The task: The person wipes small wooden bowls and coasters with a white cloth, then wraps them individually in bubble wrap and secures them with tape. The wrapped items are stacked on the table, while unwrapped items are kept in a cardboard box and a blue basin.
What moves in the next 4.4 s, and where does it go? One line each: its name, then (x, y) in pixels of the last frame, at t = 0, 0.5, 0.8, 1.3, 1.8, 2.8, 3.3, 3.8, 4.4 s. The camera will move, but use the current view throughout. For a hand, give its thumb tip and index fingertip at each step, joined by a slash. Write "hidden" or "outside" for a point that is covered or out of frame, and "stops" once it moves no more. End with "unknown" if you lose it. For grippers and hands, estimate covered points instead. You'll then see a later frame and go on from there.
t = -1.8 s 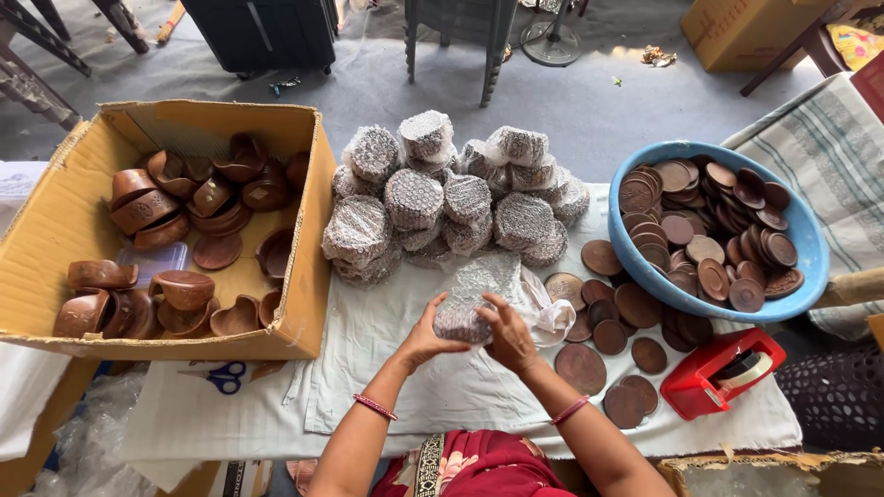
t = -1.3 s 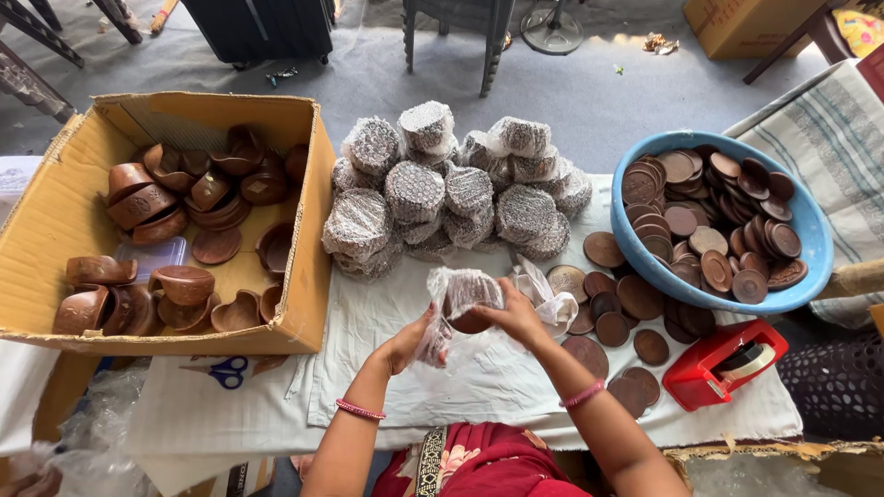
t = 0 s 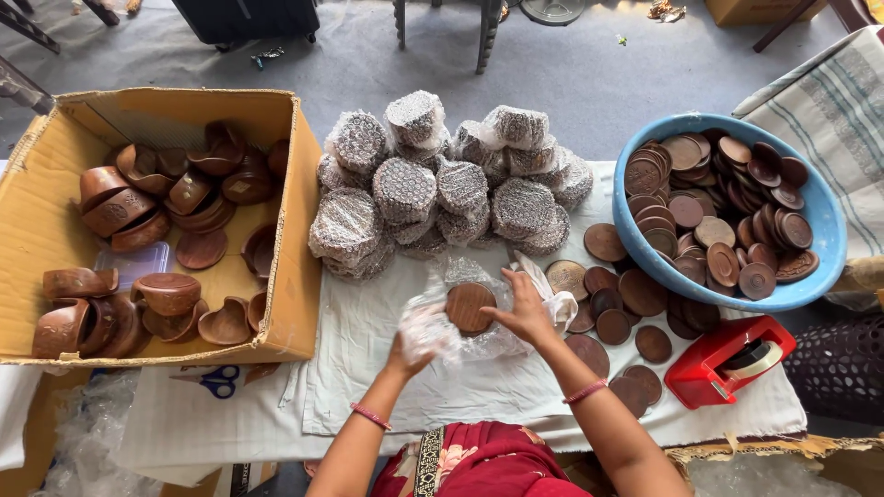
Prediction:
bubble wrap sheet: (439, 320) (494, 308) (496, 311) (495, 311) (484, 318) (492, 326) (490, 319) (488, 322) (486, 329)
left hand: (438, 331)/(429, 312) (492, 328)/(490, 286) (489, 331)/(488, 283) (481, 324)/(480, 294) (482, 326)/(480, 290) (487, 322)/(480, 291) (482, 308)/(479, 291) (486, 312)/(483, 293) (485, 331)/(482, 292)
right hand: (486, 303)/(505, 268) (505, 275)/(503, 259) (506, 277)/(507, 269) (527, 290)/(533, 285) (484, 352)/(488, 347) (504, 368)/(499, 357) (475, 354)/(480, 350) (467, 375)/(478, 353) (491, 380)/(478, 372)

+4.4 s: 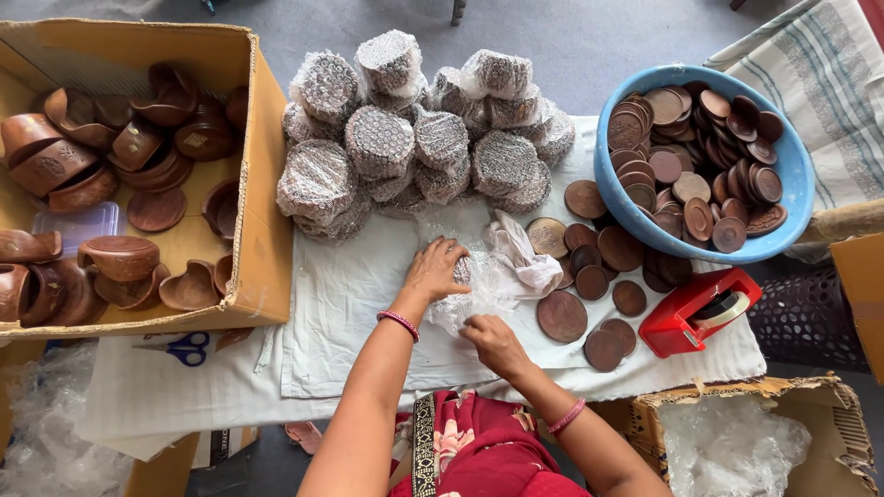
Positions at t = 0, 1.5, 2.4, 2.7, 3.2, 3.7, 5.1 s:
wooden coaster set: (454, 272) (455, 275) (432, 276) (429, 274) (435, 281) stops
bubble wrap sheet: (470, 290) (470, 304) (468, 301) (459, 298) (438, 277) (440, 273) (457, 274)
left hand: (469, 292)/(465, 253) (482, 287)/(470, 262) (474, 287)/(466, 284) (464, 286)/(471, 277) (426, 244)/(432, 239) (437, 267)/(420, 260) (448, 282)/(436, 269)
right hand: (475, 340)/(462, 332) (506, 320)/(514, 304) (509, 278)/(508, 262) (471, 368)/(461, 317) (445, 262)/(449, 258) (455, 252)/(459, 243) (505, 289)/(507, 287)

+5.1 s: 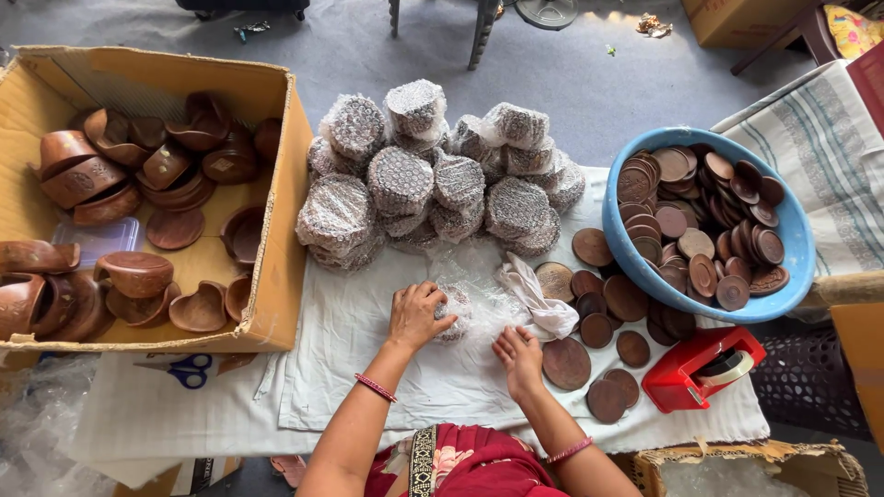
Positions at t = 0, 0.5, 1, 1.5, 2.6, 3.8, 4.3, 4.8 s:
bubble wrap sheet: (463, 311) (465, 311) (446, 294) (447, 296) (446, 317) (437, 316) (441, 307) (440, 292)
left hand: (454, 319)/(442, 305) (456, 319)/(445, 303) (444, 317)/(445, 295) (439, 312)/(440, 291) (448, 315)/(419, 270) (436, 305)/(438, 289) (431, 291)/(433, 281) (446, 300)/(439, 285)
right hand: (508, 329)/(511, 327) (497, 306)/(499, 309) (450, 291)/(461, 293) (451, 324)/(445, 305) (457, 290)/(461, 285) (441, 351)/(436, 312) (449, 299)/(442, 284) (452, 291)/(447, 282)

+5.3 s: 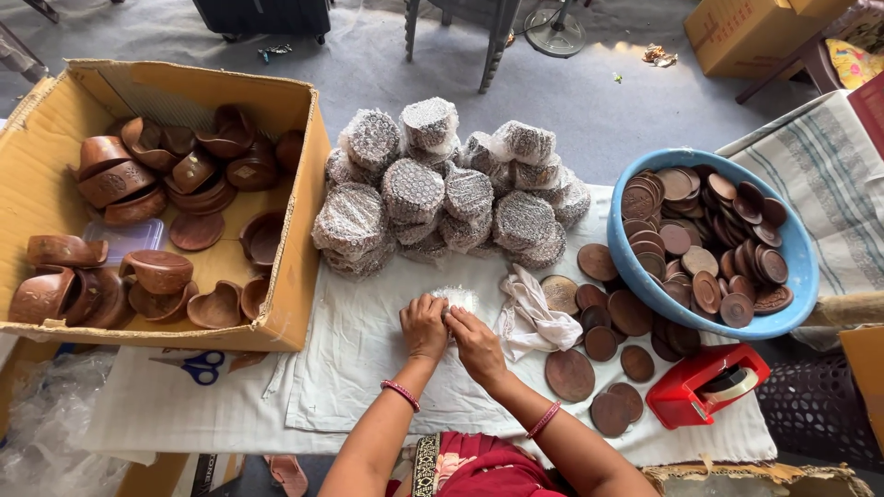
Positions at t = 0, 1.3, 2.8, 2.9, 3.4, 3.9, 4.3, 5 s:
strip of clear tape: hidden hidden hidden hidden (661, 414) (528, 347) (452, 324) (452, 320)
left hand: (446, 310)/(446, 304) (452, 339)/(457, 310) (457, 337)/(458, 310) (457, 339)/(459, 311) (456, 338)/(458, 313) (455, 341)/(456, 317) (448, 333)/(449, 320) (452, 334)/(447, 327)
right hand: (455, 330)/(447, 314) (480, 363)/(477, 350) (716, 411)/(707, 414) (704, 415)/(694, 418) (666, 412)/(657, 418) (533, 349)/(535, 353) (455, 317)/(453, 330) (453, 316)/(459, 334)

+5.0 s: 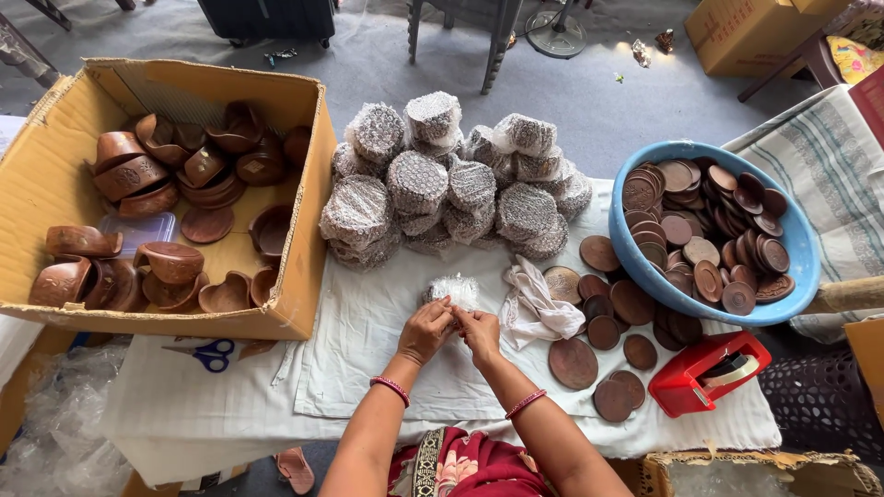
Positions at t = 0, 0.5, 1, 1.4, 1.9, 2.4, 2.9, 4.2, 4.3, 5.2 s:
bubble wrap sheet: (453, 295) (453, 294) (454, 294) (453, 295) (452, 295) (453, 294) (457, 300) (453, 310) (451, 312) (444, 311)
strip of clear tape: (454, 309) (457, 314) (459, 322) (460, 324) (463, 329) (471, 328) hidden hidden hidden hidden
left hand: (454, 323)/(449, 316) (456, 325)/(450, 315) (455, 325)/(461, 303) (454, 327)/(460, 305) (463, 326)/(459, 305) (460, 328)/(461, 306) (460, 332)/(462, 305) (453, 291)/(452, 274) (453, 287)/(449, 270) (444, 289)/(434, 265)
right hand: (455, 305)/(461, 324) (461, 311)/(463, 328) (464, 322)/(462, 336) (463, 329)/(461, 332) (466, 334)/(465, 339) (481, 334)/(476, 332) (479, 333)/(487, 299) (440, 337)/(456, 273) (442, 338)/(456, 267) (443, 345)/(444, 274)

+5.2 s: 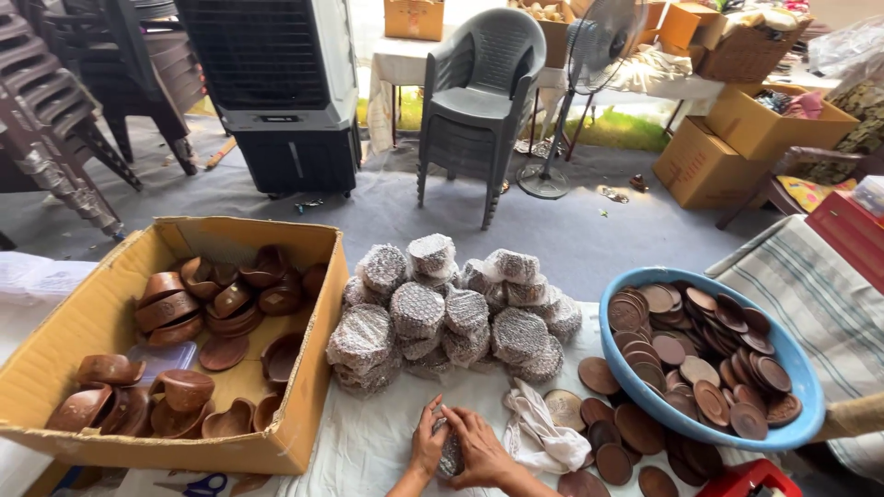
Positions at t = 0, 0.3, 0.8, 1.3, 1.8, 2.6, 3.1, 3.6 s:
wooden coaster set: (446, 445) (441, 350) (366, 297) (363, 303) stops
bubble wrap sheet: (446, 445) (441, 350) (366, 297) (363, 303) stops
white wiping cloth: (541, 432) (541, 432) (541, 432) (541, 432) (524, 436) (475, 450) (479, 447) (476, 457)
carved wooden coaster holder: (110, 370) (110, 370) (110, 370) (110, 370) (110, 370) (107, 403) (184, 352) (233, 347)
carved wooden coaster holder: (80, 409) (80, 409) (80, 409) (80, 409) (80, 409) hidden hidden (160, 429)
left hand: (448, 421)/(439, 395) (400, 412)/(394, 406) (407, 422)/(402, 425) (411, 425)/(405, 428) (402, 442)/(394, 437) (158, 388)/(145, 376) (193, 392)/(189, 341) (179, 412)/(154, 390)
right hand: (447, 485)/(447, 404) (436, 387)/(453, 313) (361, 321)/(375, 268) (356, 315)/(382, 268) (525, 471)/(514, 403) (462, 434)/(474, 436) (471, 430)/(484, 434) (469, 439)/(482, 443)

